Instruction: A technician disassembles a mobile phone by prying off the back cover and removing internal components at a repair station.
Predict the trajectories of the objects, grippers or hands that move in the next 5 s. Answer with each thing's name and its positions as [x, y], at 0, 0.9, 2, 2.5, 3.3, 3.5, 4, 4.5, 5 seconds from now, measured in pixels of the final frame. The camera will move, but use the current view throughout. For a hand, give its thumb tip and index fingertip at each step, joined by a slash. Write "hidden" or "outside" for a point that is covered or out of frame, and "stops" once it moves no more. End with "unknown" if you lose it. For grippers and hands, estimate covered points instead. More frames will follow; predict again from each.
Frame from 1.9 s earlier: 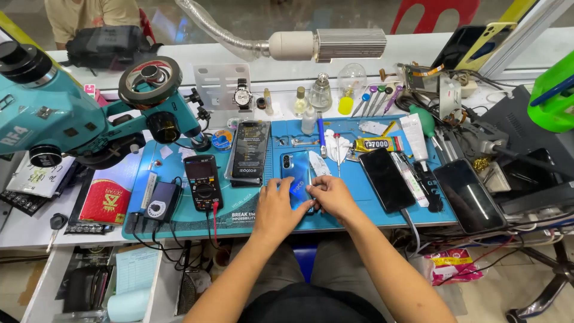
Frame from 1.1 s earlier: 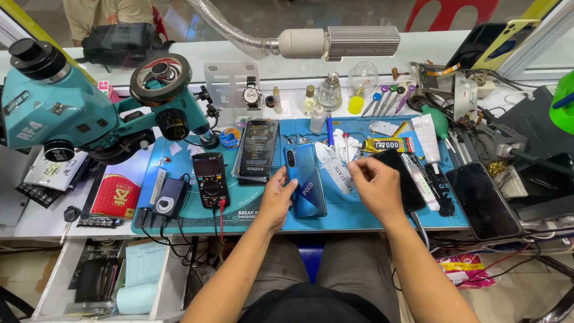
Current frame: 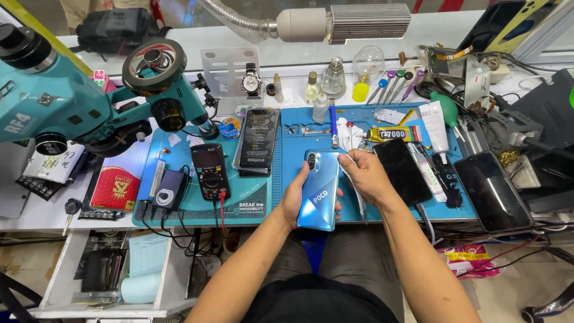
blue POCO smartphone: [319, 190] [321, 189] [322, 191] [315, 179] [309, 173] [308, 176] [310, 183] [312, 184] [315, 187]
thin plastic anti-static strip: [355, 192] [346, 190] [360, 214] [360, 229] [361, 235] [357, 228] [355, 209] [353, 208] [348, 198]
left hand: [307, 164]/[341, 193] [306, 166]/[342, 191] [321, 166]/[330, 174] [301, 156]/[326, 161] [277, 151]/[318, 154] [277, 151]/[319, 157] [285, 162]/[324, 169] [289, 162]/[324, 166] [296, 161]/[332, 168]
right hand: [341, 154]/[344, 167] [343, 151]/[339, 166] [341, 170]/[342, 186] [338, 188]/[340, 205] [337, 191]/[341, 208] [337, 189]/[340, 208] [328, 169]/[330, 190] [327, 166]/[328, 187] [332, 155]/[328, 176]

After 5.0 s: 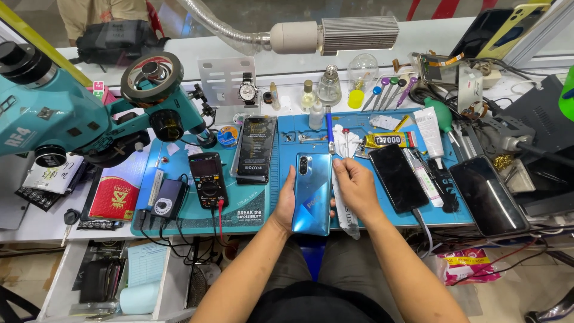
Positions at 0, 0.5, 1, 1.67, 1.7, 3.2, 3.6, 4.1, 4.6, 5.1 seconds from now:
blue POCO smartphone: [313, 193] [314, 194] [315, 193] [317, 195] [318, 195] [315, 164] [304, 183] [322, 156] [321, 155] [330, 154]
thin plastic anti-static strip: [345, 203] [346, 199] [352, 195] [358, 196] [358, 196] [359, 155] [349, 174] [353, 195] [349, 191] [354, 196]
left hand: [294, 167]/[329, 173] [297, 167]/[334, 178] [299, 168]/[334, 184] [301, 168]/[339, 186] [301, 168]/[339, 186] [294, 132]/[337, 152] [292, 150]/[325, 176] [291, 154]/[300, 142] [294, 153]/[294, 135] [305, 147]/[307, 130]
right hand: [329, 161]/[325, 182] [336, 157]/[333, 174] [340, 154]/[339, 169] [341, 156]/[340, 174] [341, 156]/[341, 174] [270, 263]/[221, 262] [350, 150]/[360, 131] [352, 152]/[352, 152] [352, 151]/[353, 150] [209, 277]/[164, 268]

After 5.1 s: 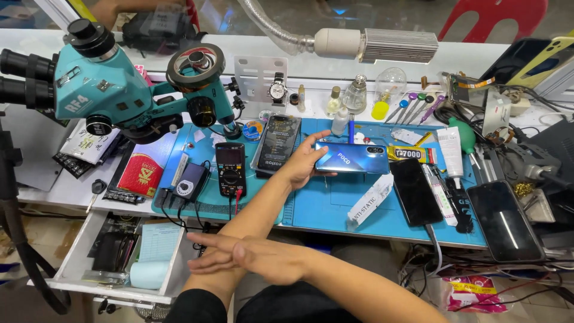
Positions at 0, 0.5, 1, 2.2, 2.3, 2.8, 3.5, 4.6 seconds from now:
blue POCO smartphone: [352, 158] [352, 156] [353, 157] [355, 157] [355, 157] [354, 156] [337, 155] [330, 153]
thin plastic anti-static strip: [370, 202] [370, 201] [372, 202] [374, 203] [374, 204] [371, 203] [358, 197] [351, 199]
left hand: [327, 147]/[331, 132] [326, 146]/[331, 131] [328, 146]/[333, 131] [330, 146]/[336, 131] [330, 145]/[336, 131] [328, 145]/[334, 131] [307, 149]/[310, 134] [318, 152]/[323, 150]
right hand: [238, 248]/[190, 238] [236, 243]/[198, 269] [238, 242]/[200, 270] [240, 242]/[196, 249] [242, 242]/[196, 235] [269, 248]/[216, 227] [371, 163]/[365, 172] [367, 164]/[361, 178]

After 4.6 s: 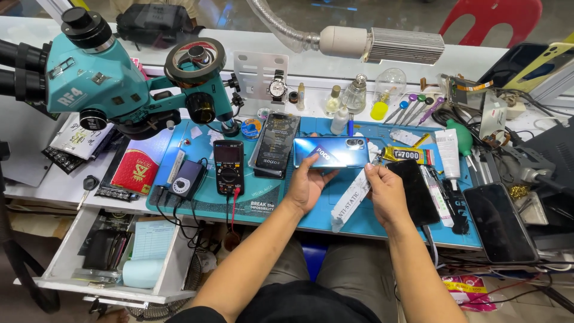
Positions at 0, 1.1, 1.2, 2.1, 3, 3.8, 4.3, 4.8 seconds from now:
blue POCO smartphone: [330, 153] [320, 162] [321, 162] [309, 169] [314, 172] [305, 173] stops
thin plastic anti-static strip: [351, 199] [343, 204] [344, 204] [334, 216] [355, 214] [347, 224] [339, 219] [340, 220]
left hand: [318, 151]/[323, 149] [327, 163]/[332, 163] [327, 159]/[332, 159] [302, 151]/[323, 141] [316, 170]/[312, 141] [308, 162]/[319, 156] [313, 162]/[297, 152] [310, 161]/[305, 152]
right hand: [367, 164]/[361, 178] [358, 170]/[352, 183] [359, 170]/[353, 183] [344, 179]/[335, 189] [350, 174]/[345, 191] [343, 183]/[337, 195] stops

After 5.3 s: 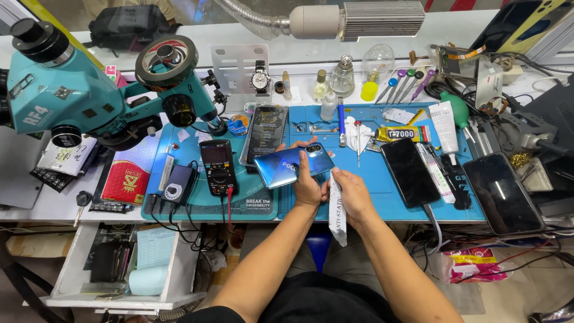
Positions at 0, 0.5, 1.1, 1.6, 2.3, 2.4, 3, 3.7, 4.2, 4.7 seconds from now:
blue POCO smartphone: [294, 165] [294, 165] [296, 166] [295, 166] [293, 163] [292, 163] [289, 166] [278, 160] [284, 159] [283, 158]
thin plastic anti-static strip: [337, 208] [339, 209] [341, 209] [325, 208] [338, 211] [338, 208] [344, 212] [345, 191] stops
small translucent plastic squeeze bottle: [328, 106] [328, 106] [328, 106] [328, 106] [328, 106] [328, 106] [328, 106] [365, 139] [375, 150] [371, 147]
left hand: [300, 152]/[289, 143] [303, 154]/[303, 145] [296, 153]/[330, 182] [293, 159]/[314, 146] [284, 155]/[288, 138] [288, 156]/[284, 135] [289, 157]/[294, 139] [279, 138]/[296, 137] [286, 137]/[303, 139] [286, 137]/[303, 139]
right hand: [334, 168]/[328, 184] [332, 168]/[328, 184] [331, 170]/[328, 186] [332, 169]/[322, 184] [333, 167]/[324, 186] [340, 166]/[327, 186] [342, 142]/[343, 145] [357, 144]/[362, 126] [373, 156]/[367, 145] [371, 147]/[362, 142]

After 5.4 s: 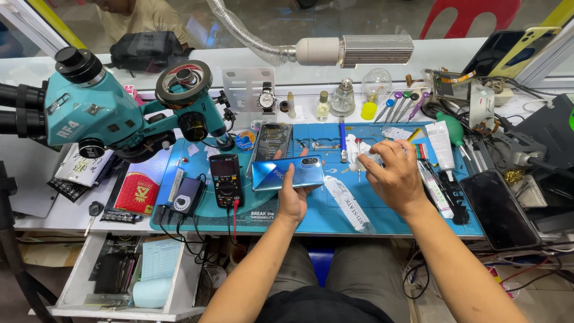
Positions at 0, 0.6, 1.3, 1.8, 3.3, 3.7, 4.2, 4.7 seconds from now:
thin plastic anti-static strip: [348, 205] [347, 203] [347, 201] [345, 199] [349, 205] [350, 212] [343, 204] [347, 221]
small translucent plastic squeeze bottle: [370, 160] [366, 155] [366, 122] stops
left hand: [289, 154]/[305, 154] [282, 158]/[304, 149] [282, 153]/[304, 151] [282, 154]/[305, 151] [286, 158]/[304, 152] [296, 154]/[313, 149] [297, 151]/[312, 154] [277, 168]/[292, 154]
right hand: [372, 162]/[361, 158] [368, 161]/[363, 147] [362, 126]/[373, 117] [363, 140]/[364, 142] [347, 163]/[355, 178] [356, 163]/[370, 181] [352, 159]/[351, 181] [337, 187]/[336, 209]

